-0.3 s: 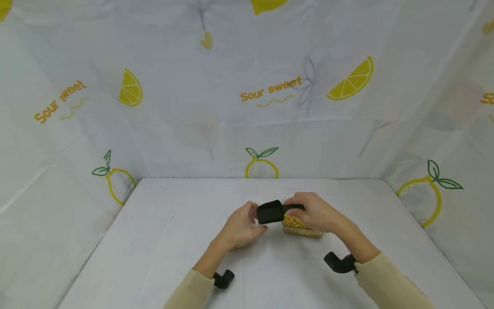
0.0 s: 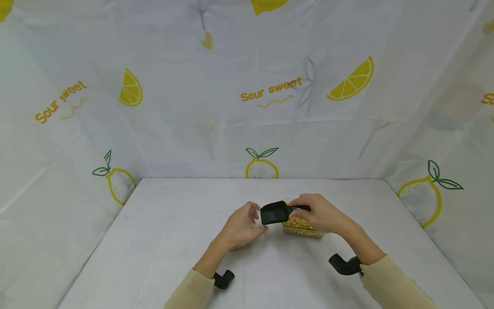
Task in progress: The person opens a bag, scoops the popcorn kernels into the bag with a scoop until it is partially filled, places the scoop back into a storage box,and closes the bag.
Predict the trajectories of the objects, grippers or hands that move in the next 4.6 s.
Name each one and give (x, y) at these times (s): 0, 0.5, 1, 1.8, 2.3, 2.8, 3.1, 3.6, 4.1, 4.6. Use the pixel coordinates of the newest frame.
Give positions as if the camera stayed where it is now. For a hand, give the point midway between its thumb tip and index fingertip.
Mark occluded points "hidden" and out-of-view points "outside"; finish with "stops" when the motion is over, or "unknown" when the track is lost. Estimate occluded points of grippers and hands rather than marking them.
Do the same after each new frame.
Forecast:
black plastic scoop: (278, 212) (289, 211) (300, 212) (316, 214) (320, 219) (317, 220) (315, 220) (313, 220) stops
right hand: (297, 213) (308, 212) (319, 213) (334, 215) (337, 219) (333, 221) (331, 222) (328, 223) stops

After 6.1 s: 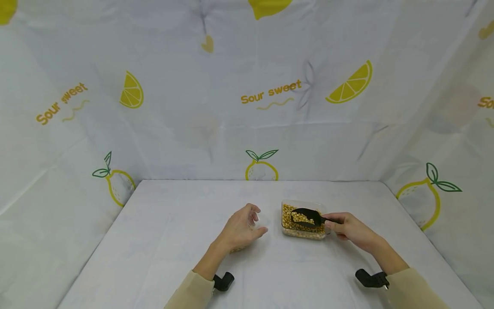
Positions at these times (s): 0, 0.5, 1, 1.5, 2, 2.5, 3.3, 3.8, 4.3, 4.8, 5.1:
black plastic scoop: (311, 217) (313, 213) (307, 210) (298, 208) (288, 207) (280, 210) (276, 215) (273, 215) stops
right hand: (330, 220) (332, 216) (327, 211) (318, 210) (309, 209) (300, 211) (294, 215) (291, 215) stops

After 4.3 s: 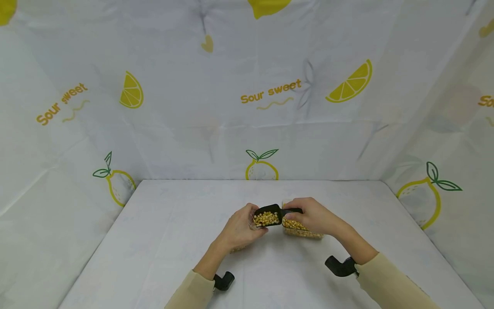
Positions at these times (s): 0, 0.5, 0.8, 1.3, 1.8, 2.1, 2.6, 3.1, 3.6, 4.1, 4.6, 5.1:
black plastic scoop: (272, 215) (271, 215) (271, 214) (271, 213) (273, 213) (277, 212) (288, 210) (299, 210) (309, 214) (317, 216) (323, 216) (325, 219)
right hand: (290, 215) (288, 216) (288, 216) (288, 215) (291, 214) (295, 214) (306, 211) (317, 211) (327, 214) (335, 217) (341, 217) (342, 219)

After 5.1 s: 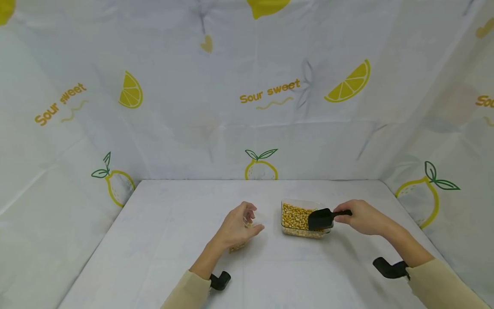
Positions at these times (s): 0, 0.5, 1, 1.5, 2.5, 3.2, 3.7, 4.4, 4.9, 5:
black plastic scoop: (324, 218) (321, 217) (316, 218) (313, 218) (309, 220) (307, 217) (308, 214) (311, 212) (312, 205) (311, 205)
right hand: (341, 218) (337, 216) (331, 218) (328, 219) (323, 221) (323, 219) (326, 217) (331, 215) (333, 208) (332, 207)

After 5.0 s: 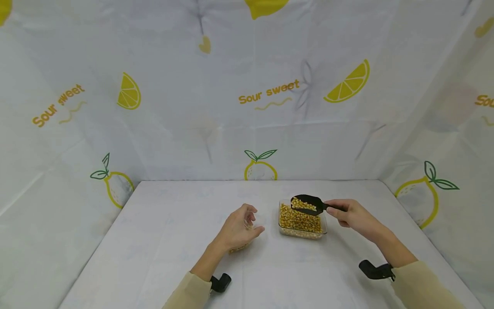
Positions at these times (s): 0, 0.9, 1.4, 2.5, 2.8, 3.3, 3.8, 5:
black plastic scoop: (311, 205) (293, 202) (284, 203) (272, 210) (270, 211) (268, 212) (267, 213) (274, 212)
right hand: (331, 208) (314, 204) (304, 205) (291, 209) (289, 210) (287, 211) (285, 212) (291, 214)

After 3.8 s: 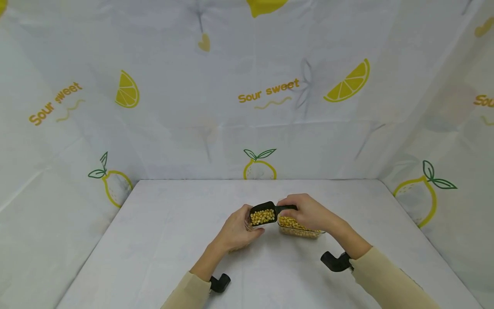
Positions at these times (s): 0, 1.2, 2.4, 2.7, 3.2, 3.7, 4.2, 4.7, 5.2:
black plastic scoop: (267, 213) (274, 212) (312, 215) (313, 217) stops
small clear plastic bag: (247, 233) (248, 232) (247, 234) (245, 235) (244, 235) (242, 235) (244, 231) (253, 227) (258, 229)
left hand: (266, 222) (267, 223) (265, 227) (261, 217) (259, 217) (256, 213) (252, 206) stops
right hand: (284, 212) (291, 213) (327, 219) (331, 221) (331, 224) (334, 220) (315, 221) (285, 226) (281, 222)

